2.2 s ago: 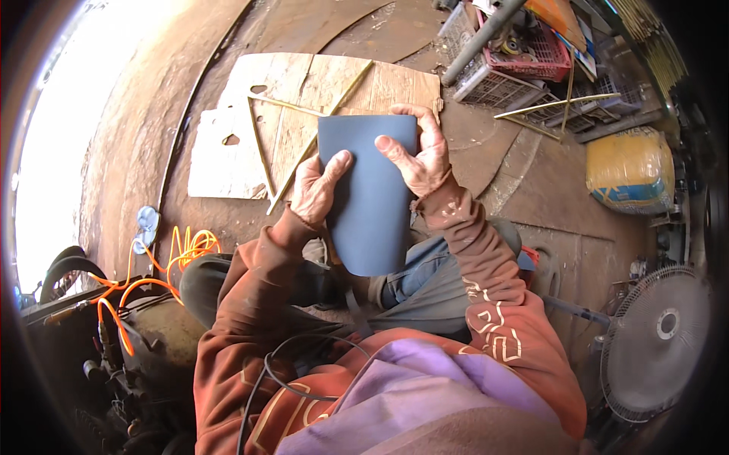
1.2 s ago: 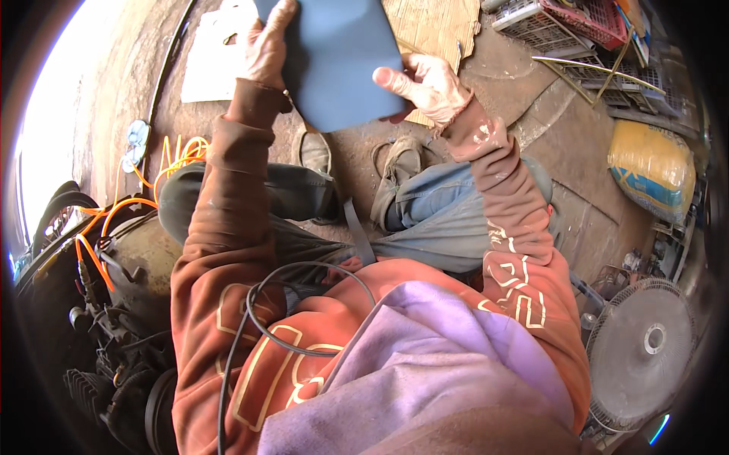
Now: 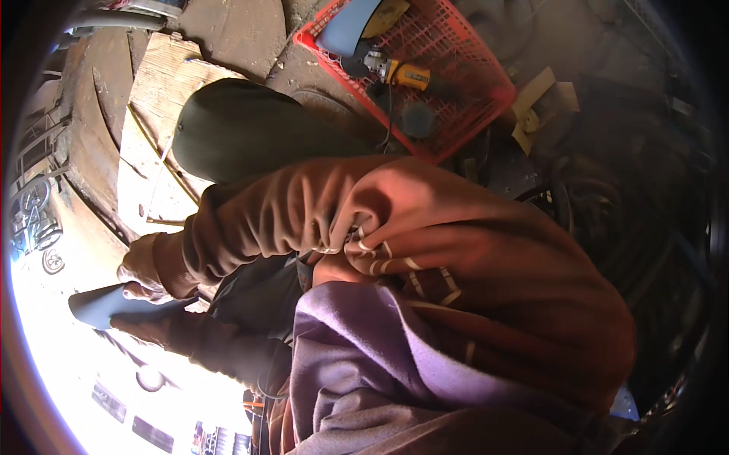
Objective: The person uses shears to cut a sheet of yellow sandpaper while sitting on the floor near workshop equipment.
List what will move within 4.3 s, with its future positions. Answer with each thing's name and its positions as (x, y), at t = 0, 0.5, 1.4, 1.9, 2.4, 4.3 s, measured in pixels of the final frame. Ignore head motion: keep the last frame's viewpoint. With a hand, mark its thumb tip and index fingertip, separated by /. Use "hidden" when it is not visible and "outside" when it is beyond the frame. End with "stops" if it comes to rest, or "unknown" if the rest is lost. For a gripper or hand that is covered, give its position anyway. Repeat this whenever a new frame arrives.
sandpaper sheet, blue-grey with yellow printed back: (120, 304) (122, 343) (152, 323) (154, 316) (168, 325) (165, 240)
orange angle grinder: (401, 73) (401, 73) (426, 57) (428, 49) (430, 41) hidden
curled blue-grey sandpaper sheet: (346, 26) (346, 26) (346, 26) (348, 26) (375, 5) (336, 50)
left hand: (132, 293)/(126, 290) (134, 305)/(129, 302) (148, 316)/(146, 315) (154, 317)/(153, 316) (162, 327)/(162, 327) (140, 257)/(142, 235)
right hand: (131, 297)/(140, 284) (222, 232)/(199, 207) (436, 77)/(451, 61) (366, 32)/(375, 34) (335, 67)/(345, 66) (184, 213)/(179, 212)

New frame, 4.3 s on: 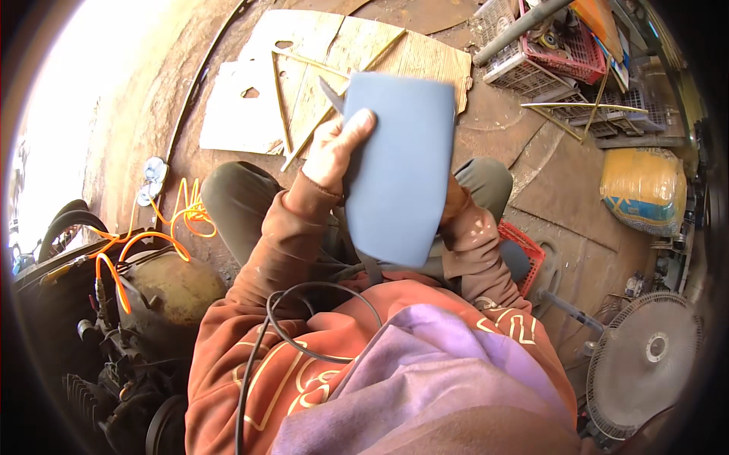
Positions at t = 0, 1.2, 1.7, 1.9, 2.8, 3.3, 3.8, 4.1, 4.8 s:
sandpaper sheet, blue-grey with yellow printed back: (399, 165) (344, 89) (345, 99) (337, 126) (277, 195) (281, 188) (263, 147) (258, 153) (267, 144)
large metal shears: (339, 105) (261, 90) (252, 94) (263, 94) (311, 98) (322, 94) (336, 113) (330, 116) (364, 187)
left hand: (375, 122)/(384, 120) (295, 68)/(295, 69) (290, 72)/(306, 72) (288, 90)/(300, 91) (251, 161)/(257, 172) (251, 194)/(250, 215) (236, 157)/(245, 169) (260, 198)/(264, 202) (238, 127)/(221, 135)
right hand: (407, 177)/(396, 162) (367, 156)/(374, 135) (343, 144)/(343, 128) (363, 140)/(360, 138) (303, 140)/(312, 131) (311, 132)/(319, 125) (311, 165)/(324, 147) (308, 169)/(321, 149) (364, 240)/(362, 216)

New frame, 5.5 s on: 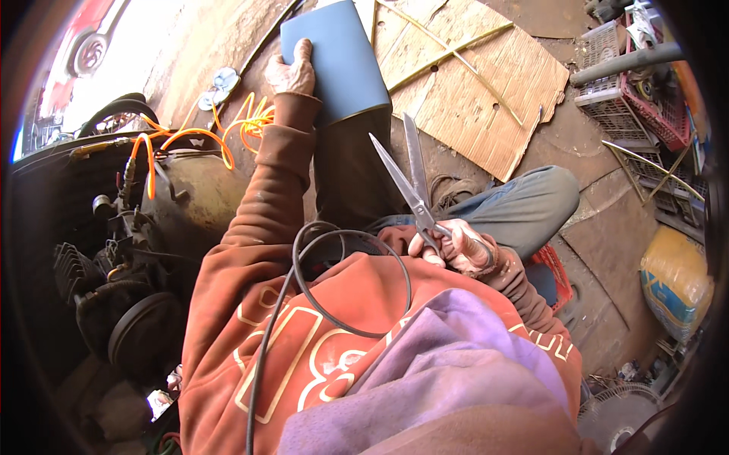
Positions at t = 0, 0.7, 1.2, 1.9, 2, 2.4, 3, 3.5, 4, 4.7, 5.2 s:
sandpaper sheet, blue-grey with yellow printed back: (338, 63) (335, 61) (335, 61) (337, 61) (337, 61) (335, 66) (331, 89) (379, 64) (437, 124) (425, 128) (443, 123)
large metal shears: (423, 213) (438, 200) (416, 189) (400, 156) (394, 145) (394, 139) (405, 184) (533, 142) (509, 146) (484, 142) (474, 150)
left hand: (307, 40)/(296, 50) (309, 45)/(298, 61) (309, 44)/(301, 59) (311, 44)/(305, 57) (311, 44)/(306, 58) (309, 44)/(301, 59) (302, 63)/(302, 71) (365, 28)/(352, 25) (437, 100)/(422, 95) (415, 125)/(418, 106) (439, 107)/(422, 98)
right hand: (461, 229)/(416, 251) (482, 211)/(425, 240) (456, 194)/(406, 231) (437, 159)/(386, 197) (430, 149)/(375, 184) (444, 149)/(387, 175) (459, 193)/(410, 230) (527, 187)/(539, 180) (511, 165)/(519, 161) (490, 147)/(496, 143) (473, 150)/(478, 146)

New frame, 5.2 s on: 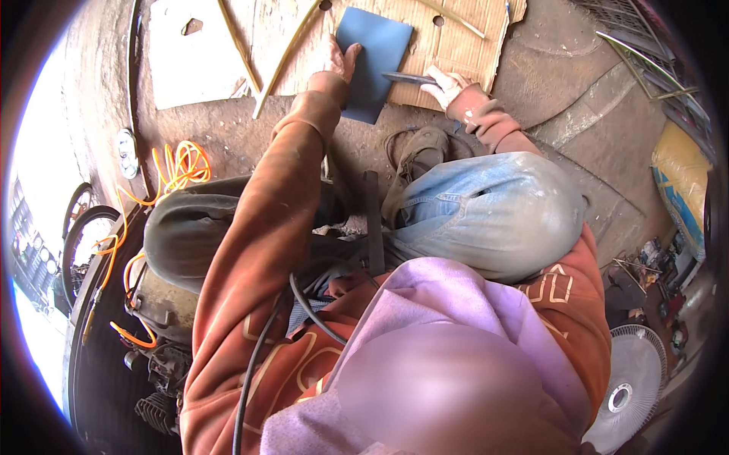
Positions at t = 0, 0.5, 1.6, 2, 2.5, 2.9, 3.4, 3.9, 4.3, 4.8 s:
sandpaper sheet, blue-grey with yellow printed back: (372, 63) (372, 65) (367, 56) (399, 38) (423, 51) (407, 55) (434, 82) (443, 71) (439, 68) (429, 92)
large metal shears: (426, 81) (431, 71) (424, 64) (485, 59) stops
left hand: (358, 47)/(331, 42) (357, 50)/(336, 42) (358, 37)/(325, 31) (390, 24)/(360, 15) (429, 70)/(392, 31) (403, 62)/(378, 28) (319, 57)/(339, 33) (423, 65)/(426, 40) (430, 60)/(431, 47) (404, 23)/outside
right hand: (424, 84)/(430, 75) (429, 73)/(435, 64) (430, 69)/(431, 61) (407, 32)/(421, 24) (430, 32)/(435, 50) (411, 59)/(426, 54) (523, 99)/(497, 67) (511, 63)/(458, 49) (458, 69)/(459, 42) (452, 82)/(443, 55)

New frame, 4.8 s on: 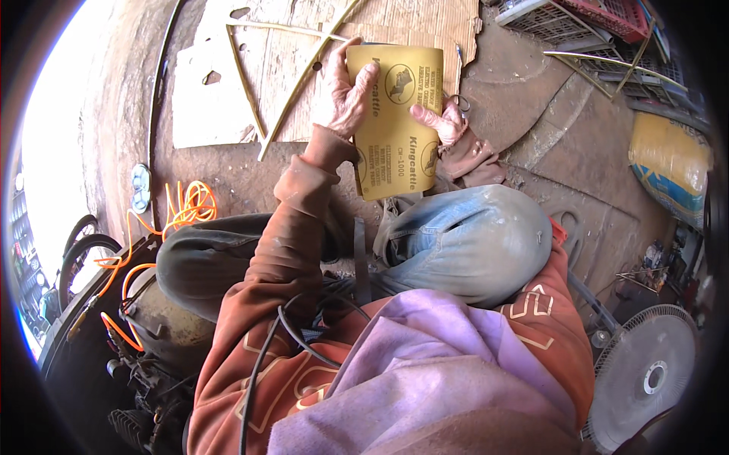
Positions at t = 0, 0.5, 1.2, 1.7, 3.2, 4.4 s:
sandpaper sheet, blue-grey with yellow printed back: (396, 119) (397, 128) (383, 101) (384, 102) (353, 105) (354, 108)
large metal shears: (456, 102) (456, 102) (456, 102) (456, 102) (430, 89) (388, 122)
left hand: (371, 66)/(357, 43) (376, 58)/(369, 47) (365, 74)/(366, 74) (374, 86)/(375, 82) (340, 95)/(340, 91) (338, 84)/(325, 87)
right hand: (414, 110)/(405, 92) (416, 110)/(401, 97) (411, 111)/(401, 128) (414, 107)/(404, 108) (427, 99)/(432, 98) (382, 120)/(382, 116)

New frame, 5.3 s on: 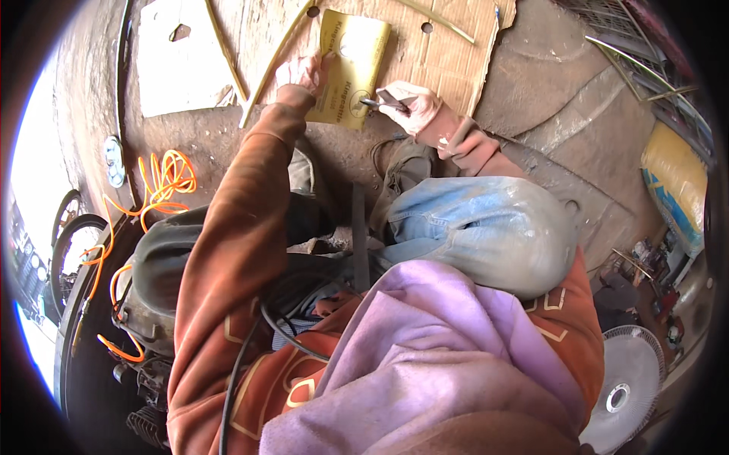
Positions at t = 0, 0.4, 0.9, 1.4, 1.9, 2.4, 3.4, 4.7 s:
sandpaper sheet, blue-grey with yellow printed back: (349, 68) (347, 69) (343, 72) (353, 70) (362, 67) (356, 71) outside (297, 87)
large metal shears: (390, 102) (433, 23) (430, 18) (422, 28) (418, 12) (415, 48) (453, 154) (453, 154)
left hand: (333, 55)/(321, 64) (333, 57)/(318, 63) (330, 58)/(316, 65) (334, 59)/(324, 64) (339, 62)/(327, 70) (338, 56)/(326, 64) outside (196, 58)/(231, 20)
right hand: (384, 105)/(384, 102) (414, 38)/(413, 37) (410, 29)/(408, 29) (400, 36)/(400, 34) (405, 12)/(402, 6) (399, 47)/(406, 53) (514, 76)/(502, 85) outside

